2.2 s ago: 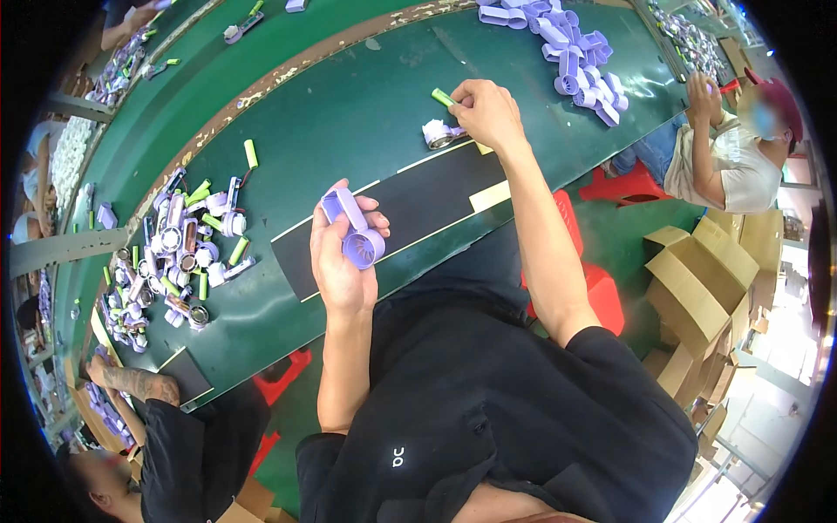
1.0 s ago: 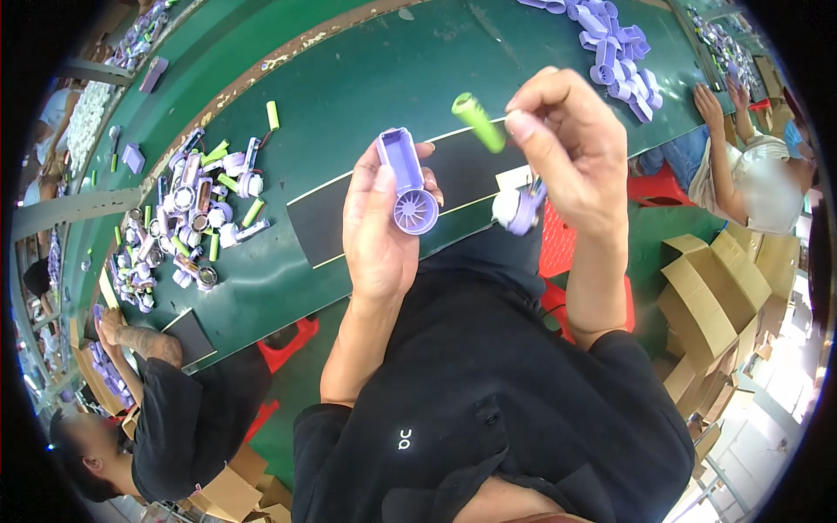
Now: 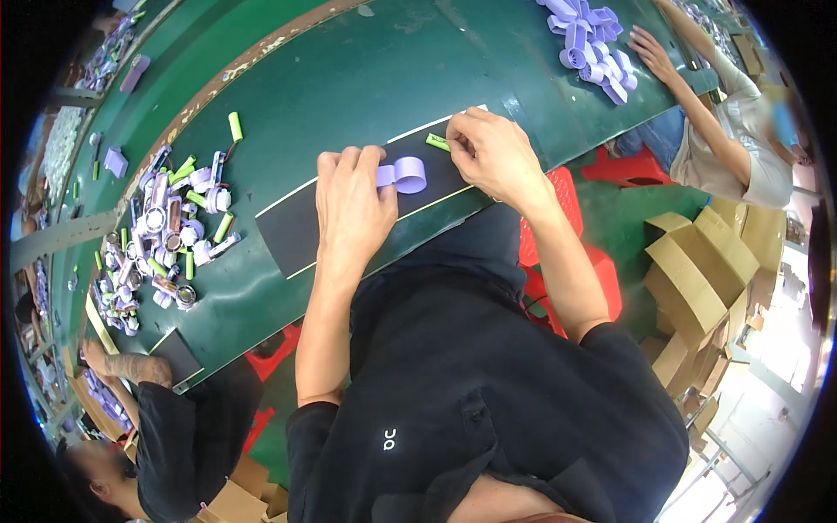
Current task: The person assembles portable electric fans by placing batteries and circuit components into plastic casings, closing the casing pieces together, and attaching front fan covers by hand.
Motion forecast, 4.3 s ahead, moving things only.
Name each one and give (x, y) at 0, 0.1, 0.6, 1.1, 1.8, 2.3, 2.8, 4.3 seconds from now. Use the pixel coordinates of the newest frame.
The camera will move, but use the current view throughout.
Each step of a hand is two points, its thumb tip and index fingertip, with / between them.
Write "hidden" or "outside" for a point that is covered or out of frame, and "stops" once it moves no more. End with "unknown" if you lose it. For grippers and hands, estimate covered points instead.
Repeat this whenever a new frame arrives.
purple fan casing: (396, 175) (382, 164) (384, 158) (414, 166) (421, 173) (429, 172) (423, 166) (405, 157)
fan motor and circuit board cover: (491, 196) (494, 197) (495, 187) (473, 258) (460, 232) hidden hidden (442, 211)
green battery: (438, 143) (443, 140) (464, 150) (426, 211) (423, 193) (428, 193) (422, 187) (403, 171)
left hand: (377, 176)/(373, 148) (374, 172)/(373, 158) (380, 170)/(366, 132) (395, 181)/(405, 135) (426, 200)/(378, 132) (427, 199)/(391, 132) (431, 200)/(386, 129) (410, 176)/(380, 132)
right hand: (460, 142)/(461, 140) (464, 141)/(465, 140) (489, 150)/(492, 148) (454, 201)/(459, 203) (451, 191)/(457, 196) (449, 199)/(456, 199) (447, 222)/(447, 206) (512, 140)/(517, 131)

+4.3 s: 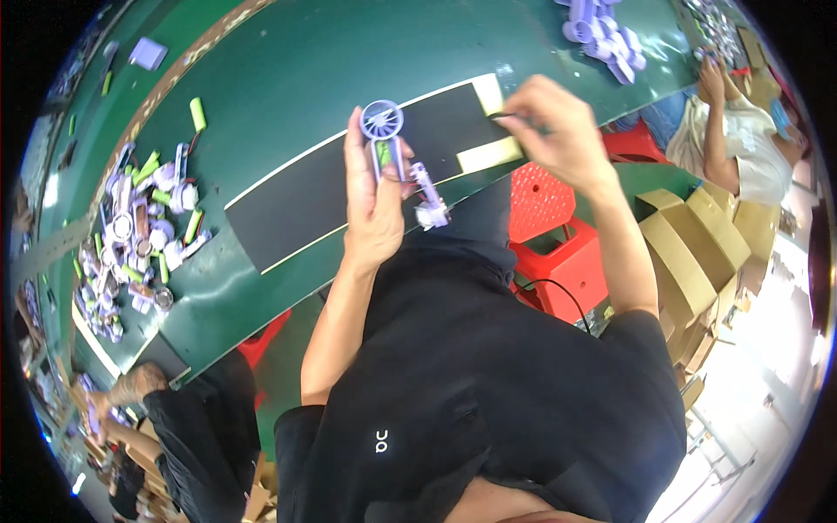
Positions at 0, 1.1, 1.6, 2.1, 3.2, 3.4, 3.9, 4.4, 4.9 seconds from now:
purple fan casing: (385, 139) (385, 145) (380, 143) (378, 149) (367, 145) (377, 149) (381, 158) (345, 177) (281, 197)
fan motor and circuit board cover: (428, 199) (428, 207) (420, 201) (418, 205) (409, 197) (415, 212) (409, 224) (403, 235) (366, 249)
black foam pad: (501, 116) (400, 177) (392, 174) hidden (371, 163) (381, 173) hidden hidden hidden
left hand: (391, 161)/(356, 111) (401, 180)/(355, 113) (400, 189)/(351, 117) (391, 181)/(349, 123) (372, 177)/(329, 117) (381, 188)/(332, 116) (388, 187)/(343, 128) (349, 191)/(320, 131) (288, 221)/(269, 167)
right hand: (507, 119)/(514, 110) (414, 168)/(420, 161) (397, 167)/(397, 164) (393, 170)/(389, 164) (430, 160)/(443, 78) (423, 164)/(412, 101) (401, 164)/(384, 138) (421, 169)/(410, 104) (402, 206)/(364, 204)

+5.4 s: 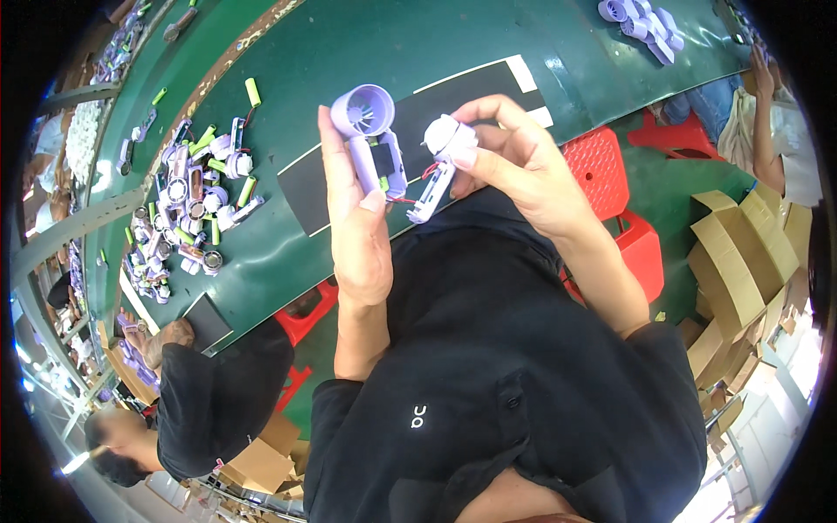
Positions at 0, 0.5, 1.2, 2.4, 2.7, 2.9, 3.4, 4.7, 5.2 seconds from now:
purple fan casing: (371, 136) (404, 151) (416, 164) (489, 178) (487, 182) (466, 177) (319, 129) outside outside
fan motor and circuit board cover: (441, 162) (448, 135) (449, 164) (503, 192) (493, 200) (467, 180) (303, 131) outside outside
black foam pad: (382, 161) (415, 177) hidden hidden hidden hidden hidden hidden hidden
fan motor and circuit board cover: (143, 127) (143, 127) (143, 127) (143, 127) (143, 127) (143, 127) (143, 127) (143, 127) outside
green battery: (158, 97) (158, 97) (158, 97) (158, 97) (158, 97) (158, 97) (158, 97) (158, 97) outside
left hand: (368, 185)/(319, 116) (413, 198)/(358, 115) (430, 212)/(379, 111) (505, 219)/(443, 147) (493, 202)/(456, 152) (467, 187)/(463, 156) (319, 169)/(358, 125) outside/(184, 6) (254, 15)/(241, 15)
right hand: (460, 149)/(452, 124) (457, 141)/(458, 81) (448, 154)/(450, 106) (503, 69)/(474, 111) (474, 71)/(468, 115) (419, 103)/(443, 117) (518, 195)/(499, 155) (398, 33)/(385, 20) (393, 30)/(388, 22)

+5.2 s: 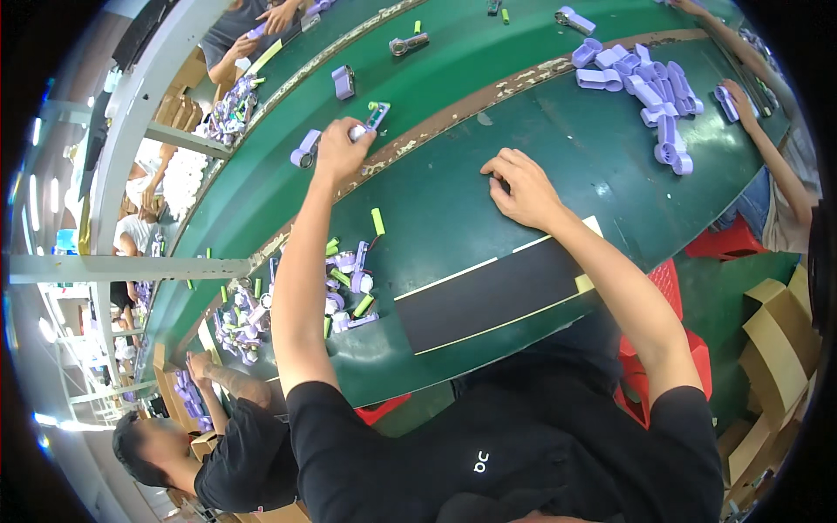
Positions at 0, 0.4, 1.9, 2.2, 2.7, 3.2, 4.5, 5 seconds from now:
purple fan casing: hidden hidden (513, 119) (430, 251) (456, 268) (479, 279) (525, 285) (528, 288)
fan motor and circuit board cover: (368, 124) (519, 242) (540, 255) (540, 255) (540, 255) (541, 255) (557, 337) (543, 340)
green battery: (374, 106) (520, 222) (569, 211) (540, 218) (529, 224) (533, 239) (538, 318) (531, 313)
left hand: (373, 136)/(360, 131) (517, 238)/(490, 237) (525, 128)/(506, 111) (431, 246)/(430, 238) (431, 268)/(455, 257) (455, 282)/(479, 255) (530, 309)/(492, 249) (527, 305)/(508, 254)
right hand: (495, 182)/(491, 174) (536, 204)/(538, 200) (544, 204)/(542, 201) (542, 203)/(544, 204) (537, 191)/(539, 193) (553, 220)/(554, 219) (546, 293)/(553, 290) (542, 303)/(548, 298)

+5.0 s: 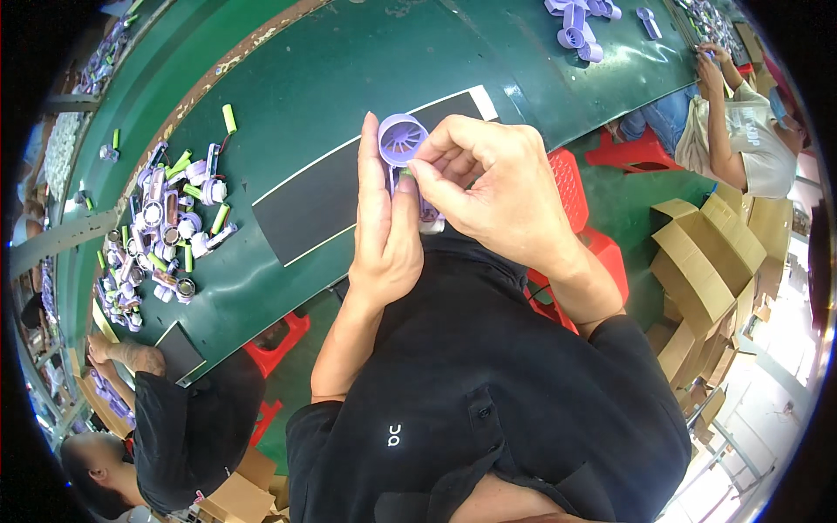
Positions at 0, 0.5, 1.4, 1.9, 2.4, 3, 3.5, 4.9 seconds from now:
purple fan casing: (403, 154) (396, 155) (395, 157) (380, 149) (392, 151) (394, 161) (400, 159) (408, 162)
green battery: (405, 174) (400, 177) (397, 175) (384, 167) (391, 170) (396, 173) (403, 171) (412, 178)
left hand: (403, 174)/(375, 118) (402, 186)/(362, 121) (401, 189)/(356, 118) (395, 179)/(344, 112) (403, 182)/(358, 119) (405, 181)/(375, 128) (408, 181)/(373, 129) (411, 202)/(379, 130)
right hand: (422, 165)/(429, 160) (427, 174)/(431, 169) (429, 180)/(435, 175) (421, 206)/(416, 179) (427, 213)/(407, 189) (505, 122)/(495, 107) (507, 137)/(497, 128) (441, 184)/(443, 173)

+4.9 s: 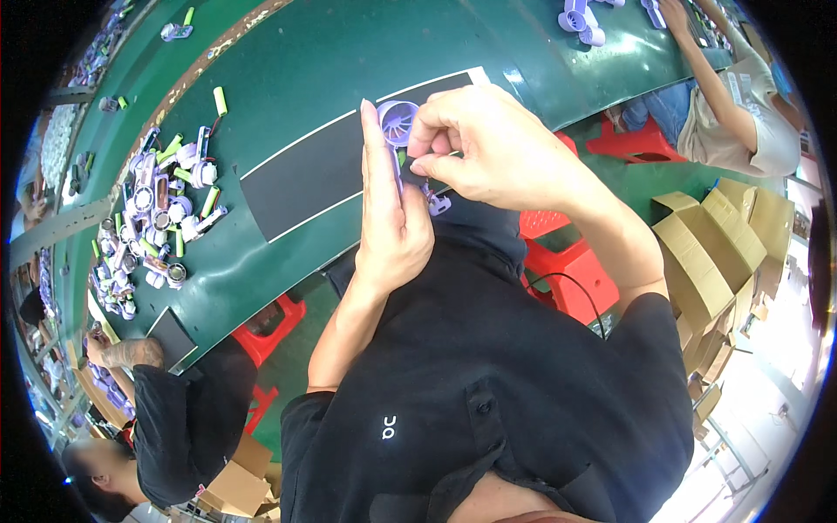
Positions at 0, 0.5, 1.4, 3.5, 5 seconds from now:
purple fan casing: (398, 141) (396, 138) (404, 135) (427, 135) (431, 137)
fan motor and circuit board cover: (438, 203) (436, 198) (434, 189) (461, 150) (466, 146)
green battery: (402, 157) hidden hidden (420, 180) hidden
black foam pad: (413, 171) (406, 170) (409, 145) (423, 158) hidden
left hand: (401, 183)/(367, 108) (399, 176)/(365, 107) (409, 161)/(371, 104) (421, 176)/(399, 92) (434, 176)/(410, 108)
right hand: (431, 163)/(433, 151) (408, 162)/(414, 157) (421, 145)/(460, 77) (477, 162)/(483, 107) (483, 144)/(478, 98)

